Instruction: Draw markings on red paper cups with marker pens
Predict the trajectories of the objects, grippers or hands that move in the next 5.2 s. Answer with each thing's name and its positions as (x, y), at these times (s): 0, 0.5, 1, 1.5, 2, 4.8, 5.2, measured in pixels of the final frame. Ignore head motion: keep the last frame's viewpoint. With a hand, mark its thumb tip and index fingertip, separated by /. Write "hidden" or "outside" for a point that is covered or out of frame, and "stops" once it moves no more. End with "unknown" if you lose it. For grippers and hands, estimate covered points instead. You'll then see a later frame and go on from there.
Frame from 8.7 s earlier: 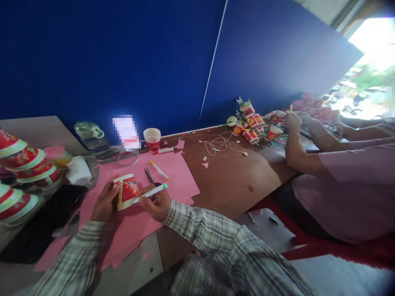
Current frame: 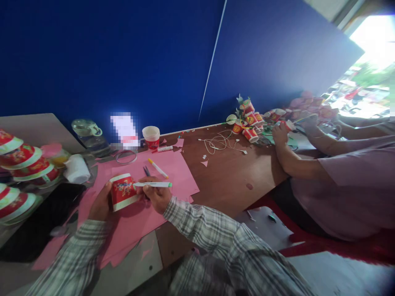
red paper cup: hidden (124, 192) (123, 192) (121, 191) (122, 190) (113, 207) (113, 207)
white marker with green end: (153, 184) (155, 184) (152, 189) (141, 183) (141, 183) (136, 183) (135, 171)
small yellow marker cap: hidden hidden hidden hidden hidden (109, 180) (120, 175)
right hand: (145, 186)/(140, 182) (148, 183)/(147, 169) (154, 188)/(148, 172) (153, 188)/(147, 172) (159, 177)/(160, 168) (141, 190)/(133, 188) (141, 177)/(137, 175)

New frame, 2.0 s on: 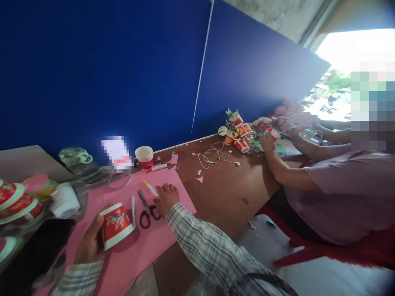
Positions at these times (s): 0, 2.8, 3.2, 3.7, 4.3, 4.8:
red paper cup: (117, 226) (107, 253) stops
white marker with green end: (133, 211) (131, 212) (129, 201) (132, 187) (130, 188) (118, 199)
small yellow marker cap: hidden (102, 211) (114, 203) (120, 203) (107, 202) (101, 204)
left hand: (103, 213)/(112, 205) (105, 216)/(107, 207) (114, 205)/(115, 197) (121, 206)/(122, 199) (106, 204)/(108, 197) (98, 206)/(101, 200)
right hand: (155, 200)/(156, 189) (136, 217)/(129, 215) (136, 204)/(132, 201) (139, 184)/(142, 184) (136, 188)/(141, 187) (125, 200)/(132, 197)

